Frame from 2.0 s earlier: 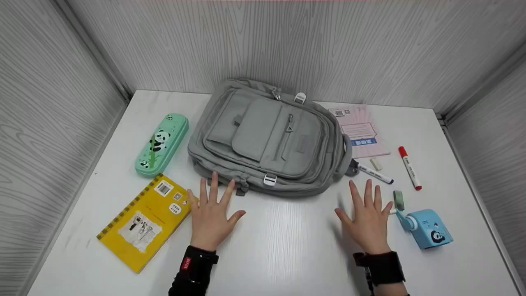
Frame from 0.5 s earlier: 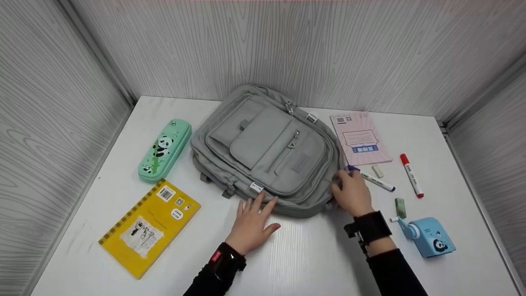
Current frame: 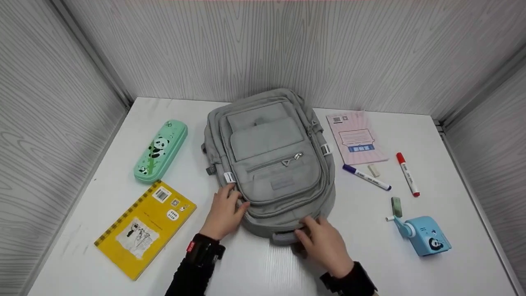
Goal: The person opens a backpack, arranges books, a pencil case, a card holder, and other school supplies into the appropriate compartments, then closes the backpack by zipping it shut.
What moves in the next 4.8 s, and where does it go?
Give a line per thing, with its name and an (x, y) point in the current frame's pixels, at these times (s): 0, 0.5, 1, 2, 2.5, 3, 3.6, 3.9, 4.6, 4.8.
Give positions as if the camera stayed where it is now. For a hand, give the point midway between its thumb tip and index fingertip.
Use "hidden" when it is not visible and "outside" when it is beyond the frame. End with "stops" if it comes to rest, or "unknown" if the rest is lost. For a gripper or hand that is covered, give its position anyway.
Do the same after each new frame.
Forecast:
gray backpack: (270, 163) (277, 170) (277, 171) stops
left hand: (242, 198) (229, 189) (253, 202) (272, 232) (273, 230) (273, 231) (283, 235) (288, 248) (266, 241) (242, 236)
right hand: (295, 224) (266, 243) (322, 196) (334, 184) (333, 202) (302, 235) (279, 252) (287, 256) (301, 232) (302, 232)

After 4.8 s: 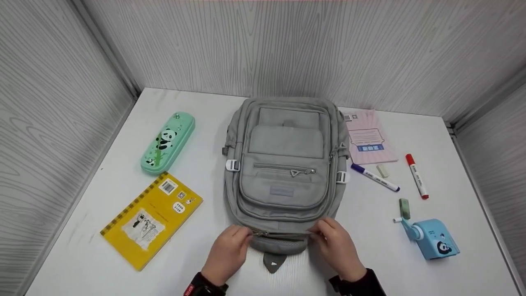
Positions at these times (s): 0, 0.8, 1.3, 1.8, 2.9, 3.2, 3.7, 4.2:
yellow spiral notebook: (152, 220) (152, 220) (152, 220) (152, 220) (154, 221) (154, 224) (153, 230) (170, 252)
left hand: (248, 232) (221, 215) (216, 188) (215, 156) (126, 225) (125, 231) (119, 243) (130, 239)
right hand: (309, 231) (290, 229) (283, 235) (283, 240) (303, 215) (314, 186) (318, 169) (317, 168)

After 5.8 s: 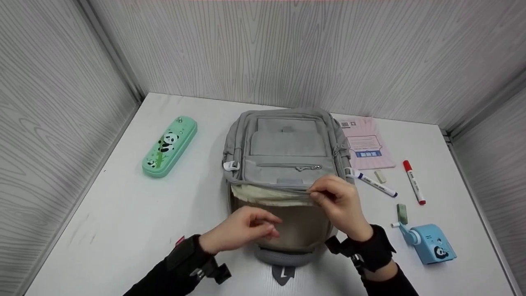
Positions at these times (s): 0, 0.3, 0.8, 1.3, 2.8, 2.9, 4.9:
pink booklet: (367, 143) (367, 143) (367, 143) (365, 143) (378, 201) (375, 210) hidden
left hand: (273, 216) (258, 200) (253, 198) (249, 198) (249, 196) (249, 195) (249, 185)
right hand: (306, 189) (303, 198) (325, 183) (377, 157) (407, 184) (402, 189) unknown

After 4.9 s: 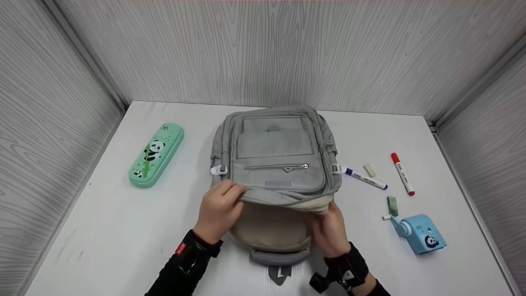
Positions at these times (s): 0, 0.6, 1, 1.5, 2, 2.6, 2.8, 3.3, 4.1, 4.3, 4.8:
left hand: (237, 189) (240, 228) (236, 226) (209, 182) (213, 192) (211, 181) (210, 175) (215, 182) (218, 192) (217, 194) (218, 216)

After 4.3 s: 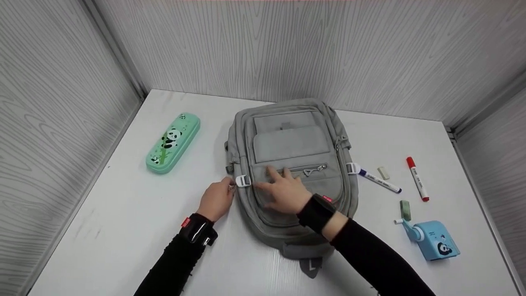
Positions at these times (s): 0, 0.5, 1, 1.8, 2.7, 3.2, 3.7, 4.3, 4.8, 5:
left hand: (231, 185) (231, 207) unknown

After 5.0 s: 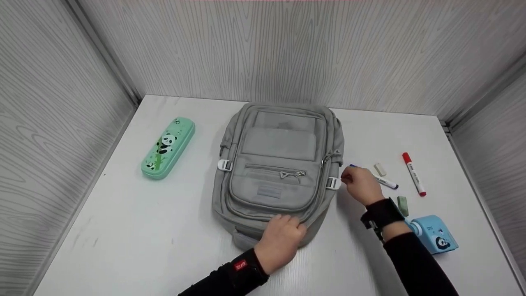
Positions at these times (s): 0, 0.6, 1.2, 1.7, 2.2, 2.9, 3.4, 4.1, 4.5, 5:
gray backpack: (279, 173) (279, 173) (272, 171) (284, 165) (294, 169) (295, 168) (295, 169) (298, 169) (302, 169) (305, 170)
left hand: (292, 228) (290, 229) (251, 230) (220, 196) (227, 177) (315, 214) (305, 211) (242, 200) (232, 202) (262, 210)
right hand: (341, 175) (340, 164) (332, 165) (334, 195) (331, 215) (331, 216) (333, 217) (346, 211) (353, 205) (299, 205)

